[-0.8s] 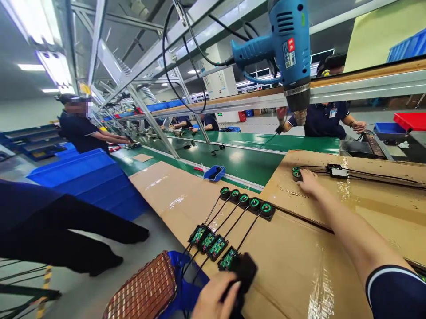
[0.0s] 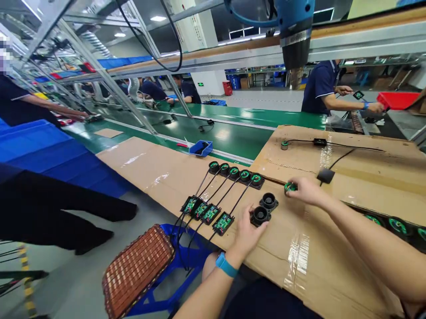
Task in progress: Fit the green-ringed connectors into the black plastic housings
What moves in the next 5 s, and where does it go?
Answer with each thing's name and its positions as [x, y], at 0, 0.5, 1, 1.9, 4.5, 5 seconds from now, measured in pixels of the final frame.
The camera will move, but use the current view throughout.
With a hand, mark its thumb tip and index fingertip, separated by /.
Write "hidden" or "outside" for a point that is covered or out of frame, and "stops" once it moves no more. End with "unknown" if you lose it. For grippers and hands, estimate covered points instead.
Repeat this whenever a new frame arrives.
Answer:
green-ringed connector with cable and circuit board: [290, 187] [285, 219] [285, 222] [271, 227] hidden [284, 222]
black plastic housing: [260, 215] [261, 217] [262, 223] [267, 231] hidden [279, 229]
left hand: [263, 222]/[252, 203] [268, 226]/[255, 206] [267, 229]/[260, 213] [263, 230]/[265, 219] [250, 230]/[255, 212] [247, 228]/[255, 214]
right hand: [288, 191]/[288, 187] [284, 230]/[281, 216] [285, 229]/[282, 215] [264, 232]/[269, 224] unknown

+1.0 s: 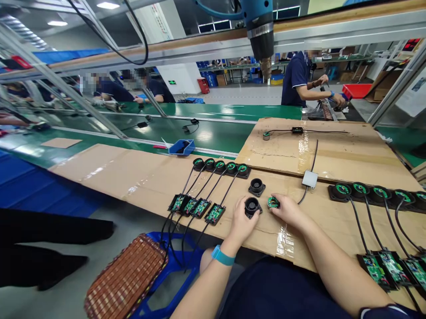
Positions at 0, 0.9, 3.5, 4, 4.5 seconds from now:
green-ringed connector with cable and circuit board: [273, 203] [260, 208] hidden [272, 203] [225, 177]
black plastic housing: [252, 206] [257, 211] hidden [269, 209] [219, 184]
left hand: [257, 211]/[249, 198] [253, 212]/[253, 201] [241, 211]/[244, 197] [237, 210]/[244, 199] [267, 218]/[268, 214]
right hand: [273, 208]/[270, 197] [254, 212]/[258, 205] unknown

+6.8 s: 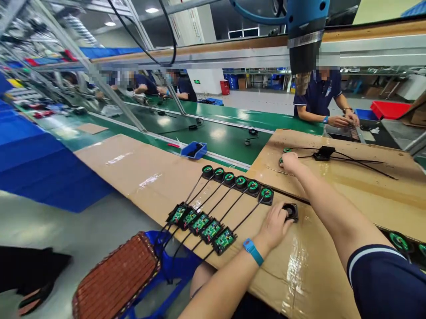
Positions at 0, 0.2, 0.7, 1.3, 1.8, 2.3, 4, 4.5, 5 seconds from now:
black plastic housing: [290, 212] [285, 217] [267, 226] [263, 225] [268, 237] [266, 237] hidden [277, 221] [275, 231]
green-ringed connector with cable and circuit board: [282, 161] [291, 172] [287, 241] [292, 237] [278, 249] [273, 245] hidden hidden [273, 244]
left hand: [292, 221]/[290, 216] [288, 228]/[285, 225] [272, 237]/[262, 222] [271, 237]/[262, 218] [267, 243]/[271, 228] [268, 244]/[272, 229] [251, 242]/[256, 217] [277, 246]/[275, 221] [280, 251]/[278, 233]
right hand: [282, 165]/[284, 160] [289, 176]/[293, 172] [284, 243]/[286, 235] [286, 239]/[288, 222] [274, 251]/[274, 233] [270, 249]/[271, 235] unknown

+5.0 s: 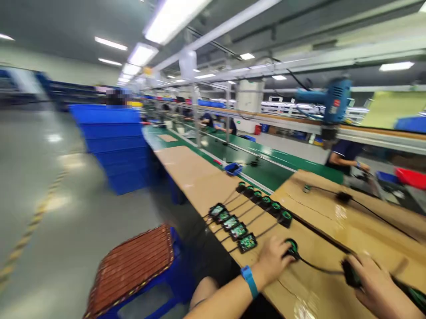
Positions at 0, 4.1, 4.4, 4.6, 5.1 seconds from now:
green-ringed connector with cable and circuit board: [292, 247] hidden hidden [364, 266] [364, 266]
black plastic housing: hidden outside [184, 285] [257, 262] [286, 253]
black plastic housing: hidden outside [194, 257] [261, 241] [290, 234]
left hand: [296, 261]/[295, 247] outside [185, 294]/[194, 265] [254, 271]/[258, 250] [285, 267]/[283, 238]

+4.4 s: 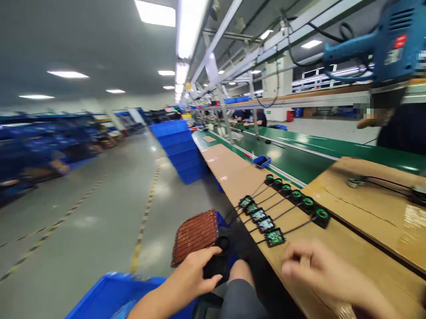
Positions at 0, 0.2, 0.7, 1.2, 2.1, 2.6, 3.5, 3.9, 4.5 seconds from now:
black plastic housing: [214, 268] [282, 260] [319, 257] [320, 254] [322, 263] [321, 265] [347, 278] [337, 289] [343, 300]
black plastic housing: [222, 245] [288, 239] [325, 236] stops
green-ringed connector with cable and circuit board: [353, 183] [353, 183] [353, 183] [352, 193] [355, 271] [327, 263] [354, 279] [343, 286] [347, 295]
left hand: [214, 275]/[222, 252] [279, 270]/[284, 248] [319, 271]/[315, 240] [325, 266]/[321, 242] [326, 273]/[326, 253] [316, 265]/[323, 253] [326, 299]/[320, 248] [310, 267]/[312, 243] [312, 268]/[315, 252]
right hand: [290, 243]/[291, 247] [332, 204]/[331, 208] [361, 192]/[362, 178] [350, 196]/[356, 192] [342, 275]/[349, 260] [321, 267]/[326, 258] [337, 281]/[345, 271] [336, 288]/[338, 279] [364, 318]/[357, 288]

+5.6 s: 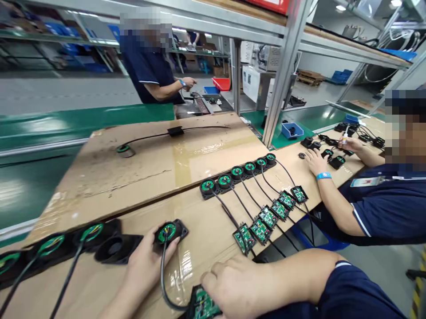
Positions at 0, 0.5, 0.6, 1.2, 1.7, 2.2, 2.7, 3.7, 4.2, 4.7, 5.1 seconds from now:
black plastic housing: [208, 191] [208, 191] [208, 191] [208, 191] [208, 191] [221, 182] [231, 177] [238, 172] [219, 181] stops
green-ringed connector with cable and circuit board: [208, 186] [208, 186] [208, 186] [208, 186] [208, 186] [221, 178] [231, 173] [237, 169] [217, 177] stops
black plastic housing: [170, 237] [191, 213] [193, 207] [201, 198] [207, 193] [213, 187] [224, 182] [225, 180] [205, 186] stops
black plastic housing: [116, 249] [116, 249] [116, 249] [116, 249] [116, 249] [116, 249] [116, 249] [116, 249] [127, 242] [118, 269] [120, 264]
green-ringed connector with cable and circuit board: [166, 233] [196, 205] [197, 201] [206, 193] [212, 188] [219, 181] [228, 177] [225, 176] [207, 181] stops
row of assembled connector units: [250, 167] [250, 167] [250, 167] [250, 167] [250, 167] [259, 165] [264, 161] [269, 157] [267, 159] [267, 159] hidden
left hand: [177, 239]/[166, 223] [194, 216]/[187, 201] [198, 212]/[190, 198] [205, 202]/[204, 185] [208, 196]/[208, 184] [213, 191]/[213, 180] [223, 186]/[222, 177] [231, 194]/[222, 176] [132, 250]/[133, 229] [135, 267]/[95, 256] [139, 263]/[94, 255]
right hand: outside/[208, 286] [238, 287]/[234, 264] [227, 289]/[226, 257] [239, 287]/[238, 257] [302, 220]/[305, 230] [296, 231]/[293, 241] [306, 221]/[301, 225] [301, 213]/[311, 198] [248, 237]/[242, 227] [166, 209]/[167, 192] [125, 176]/[116, 166]

